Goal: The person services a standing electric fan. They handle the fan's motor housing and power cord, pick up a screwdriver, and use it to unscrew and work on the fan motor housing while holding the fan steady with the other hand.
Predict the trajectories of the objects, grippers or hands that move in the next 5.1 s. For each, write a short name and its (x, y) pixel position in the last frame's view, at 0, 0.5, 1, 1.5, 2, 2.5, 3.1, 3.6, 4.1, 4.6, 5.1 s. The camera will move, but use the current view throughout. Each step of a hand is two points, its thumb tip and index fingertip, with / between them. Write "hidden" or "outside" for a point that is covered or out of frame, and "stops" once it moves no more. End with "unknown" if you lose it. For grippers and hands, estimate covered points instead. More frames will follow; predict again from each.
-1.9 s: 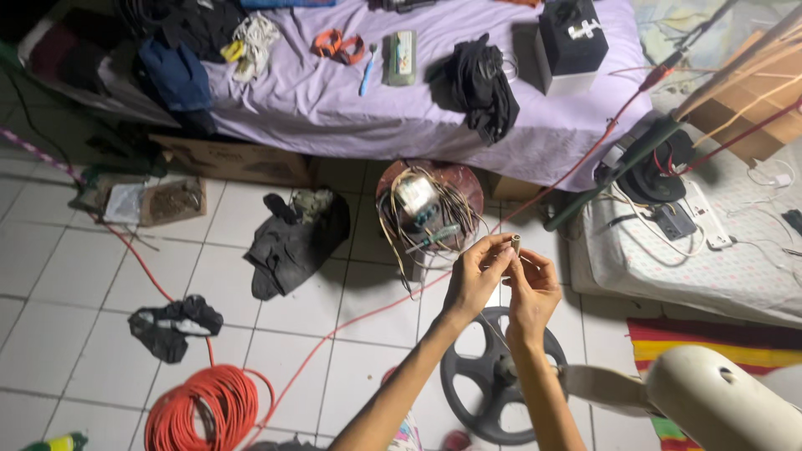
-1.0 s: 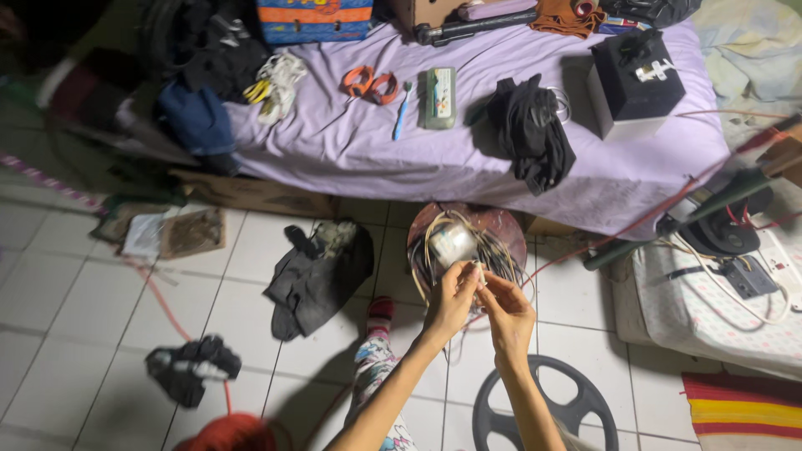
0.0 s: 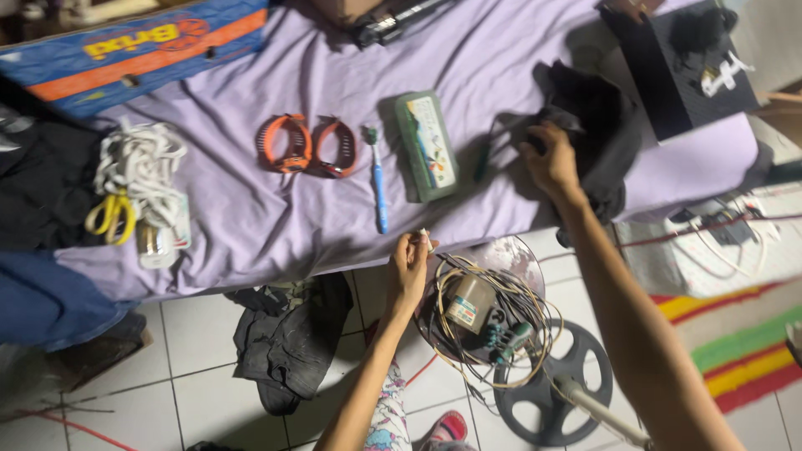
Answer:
small white plastic knob: (424, 236) (435, 224) (448, 213) (461, 201) (419, 287) hidden hidden (404, 260) (384, 256) (373, 258) (375, 264)
black garment: (586, 135) (562, 141) (478, 165) (573, 147) (553, 219) stops
translucent plastic case cover with label: (471, 302) (471, 302) (471, 302) (471, 302) (471, 302) (460, 296) (459, 290) (449, 265) (426, 266) (419, 268) (426, 274)
black and teal screwdriver bit holder: (494, 337) (494, 337) (494, 337) (494, 337) (494, 337) (487, 330) (487, 322) (510, 322) (525, 332) (517, 323) (477, 305)
left hand: (423, 238)/(428, 236) (432, 237)/(443, 245) (470, 159)/(479, 159) (492, 197)/(486, 197) (446, 290)/(439, 294) (431, 296)/(405, 272) (446, 287)/(418, 259) (438, 262)/(401, 255) (421, 260)/(389, 251) (411, 261)/(381, 255) (413, 266)/(383, 259)
right hand: (522, 141)/(530, 123) (543, 182)/(598, 141) (479, 219)/(500, 168) (538, 167)/(606, 126) (516, 326)/(516, 318) (443, 327)/(481, 311) (460, 316)/(478, 312) (482, 310)/(498, 307) (501, 315)/(517, 312) (493, 312)/(505, 309) (485, 310)/(498, 300)

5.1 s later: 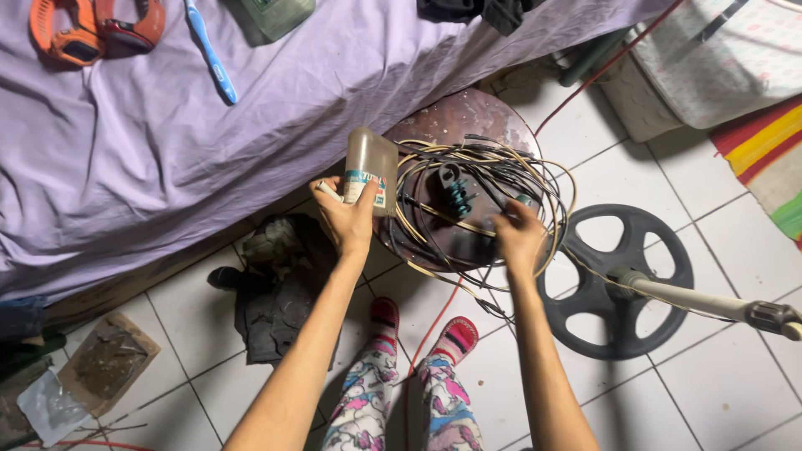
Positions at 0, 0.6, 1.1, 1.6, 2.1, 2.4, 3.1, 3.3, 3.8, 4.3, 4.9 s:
small white plastic knob: (328, 190) (335, 185) (343, 187) (358, 180) (423, 188) (472, 216) (463, 226) (461, 227) (593, 235) outside outside
translucent plastic case cover with label: (371, 172) (384, 168) (396, 167) (416, 156) (496, 178) (520, 215) (503, 208) (502, 226) stops
green-handled screwdriver: (523, 207) (606, 221) (537, 201) (474, 183) (474, 183) (474, 183) (474, 183) (474, 183) hidden hidden hidden
standing electric fan: (714, 306) (714, 306) (714, 306) (714, 306) (714, 306) (714, 306) (714, 306) (714, 306) (714, 306) (714, 306) outside
left hand: (375, 180)/(338, 183) (382, 175)/(344, 177) (387, 173)/(353, 179) (400, 164)/(373, 170) (468, 189)/(437, 186) (511, 226)/(484, 213) (496, 243)/(474, 231) (486, 239)/(465, 225) (596, 266)/(613, 216) outside outside
right hand: (493, 213)/(508, 198) (590, 230)/(588, 225) (510, 211)/(521, 213) (512, 215)/(521, 213) (539, 210)/(536, 205) (560, 218)/(555, 218) (521, 209)/(523, 207) (532, 209)/(534, 201) (660, 259)/(648, 243) outside outside

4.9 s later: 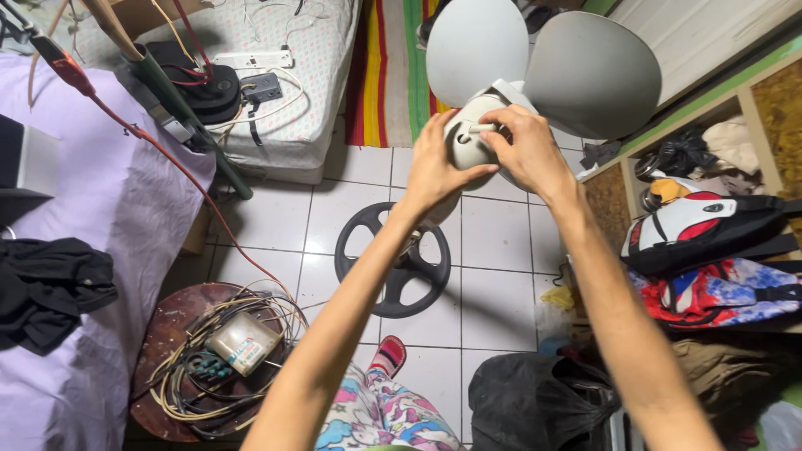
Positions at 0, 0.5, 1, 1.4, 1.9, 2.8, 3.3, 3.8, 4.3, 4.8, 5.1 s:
small white plastic knob: (482, 128) (481, 134) (476, 135) (466, 134) (464, 134) (462, 135) (457, 139) (461, 128) (466, 136) (459, 151) (457, 147)
standing electric fan: (476, 135) (489, 144) (487, 139) (471, 129) (460, 126) (475, 143) (467, 145) (469, 135) (479, 148) (473, 155) (468, 144)
left hand: (493, 170)/(451, 108) (501, 175)/(462, 119) (493, 172)/(460, 119) (480, 173)/(451, 118) (475, 167)/(444, 113) (482, 172)/(451, 115) (478, 173)/(448, 116) (479, 168)/(448, 111) (485, 177)/(455, 118) (481, 188)/(451, 125) (478, 182)/(444, 123)
right hand: (485, 135)/(485, 121) (480, 138)/(486, 123) (472, 131)/(484, 123) (466, 135)/(464, 121) (448, 130)/(462, 120) (462, 128)/(457, 133) (458, 122)/(456, 132) (463, 122)/(458, 120) (467, 137)/(465, 144) (464, 150)/(460, 157) (458, 146)/(447, 146)

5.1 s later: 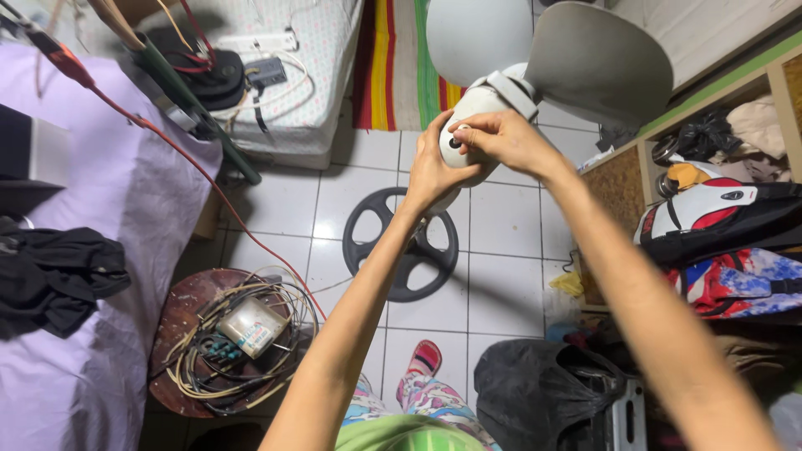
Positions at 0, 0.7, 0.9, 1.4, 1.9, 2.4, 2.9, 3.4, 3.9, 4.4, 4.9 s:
small white plastic knob: (460, 134) (452, 130) (457, 132) (469, 122) (469, 119) (459, 121) (506, 96) (462, 124) hidden hidden hidden
standing electric fan: (476, 128) (469, 122) (472, 122) (473, 121) (468, 122) (464, 120) (471, 114) (470, 116) (474, 119) (490, 125) (497, 124)
left hand: (482, 169)/(448, 108) (468, 164)/(427, 116) (471, 163)/(430, 118) (477, 165)/(432, 117) (477, 162)/(429, 114) (477, 160)/(431, 111) (483, 152)/(434, 107) (482, 154)/(434, 107) (485, 156)/(438, 108) (504, 158)/(463, 107) (511, 158)/(467, 104)
right hand: (461, 133)/(450, 133) (449, 153)/(449, 129) (454, 142)/(455, 126) (462, 131)/(465, 117) (472, 128)/(470, 112) (458, 128)/(457, 113) (497, 101)/(493, 81) (467, 127)/(465, 118) (467, 128)/(463, 112) (493, 132)/(488, 123) (486, 138)/(489, 117)

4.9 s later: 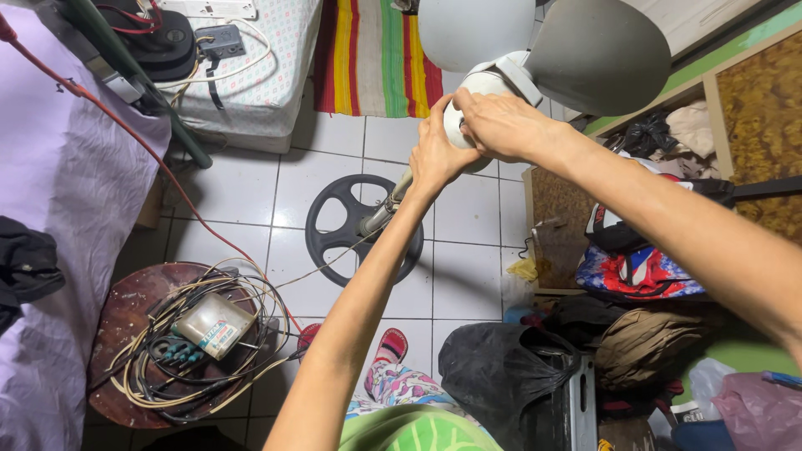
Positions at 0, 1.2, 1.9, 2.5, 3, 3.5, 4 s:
small white plastic knob: hidden (459, 126) (433, 127) (423, 119) (425, 125) (427, 131) (444, 117)
standing electric fan: (476, 115) (467, 118) (454, 120) (443, 117) (442, 123) (441, 122) (461, 111)
left hand: (488, 150)/(446, 94) (479, 156)/(441, 96) (452, 142)/(406, 100) (428, 119)/(405, 94) (428, 123)/(402, 106) (435, 161)/(401, 105) (448, 159)/(434, 95)
right hand: (468, 129)/(471, 108) (460, 135)/(476, 120) (481, 136)/(477, 162) (453, 135)/(438, 139) (474, 105)/(484, 107) (443, 128)/(472, 105) (439, 124)/(447, 112)

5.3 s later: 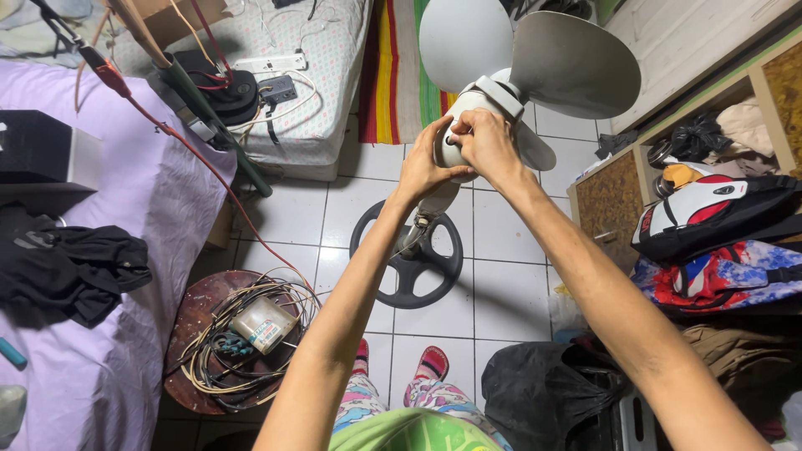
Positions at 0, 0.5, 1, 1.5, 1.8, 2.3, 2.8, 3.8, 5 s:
small white plastic knob: (454, 137) (458, 138) (465, 127) (476, 111) (476, 111) (476, 111) (476, 111) hidden hidden
standing electric fan: (469, 128) (470, 130) (474, 122) (461, 135) (461, 129) (458, 122) (403, 225) stops
thin fan power cord: (388, 262) (388, 262) (388, 262) (388, 262) (388, 262) (388, 262) (362, 270) (326, 280) (313, 323)
left hand: (471, 174)/(447, 117) (471, 173)/(447, 115) (469, 168)/(447, 111) (411, 116)/(434, 130) (438, 108)/(442, 128) (421, 95)/(427, 122) (400, 165)/(406, 165) (332, 318)/(320, 324) (282, 328)/(295, 325)
right hand: (453, 133)/(455, 128) (451, 139)/(463, 130) (448, 134)/(464, 122) (487, 106)/(494, 88) (491, 91)/(493, 85) (489, 81)/(497, 76) (473, 171)/(479, 155) (314, 279)/(313, 277) (318, 315)/(320, 311)

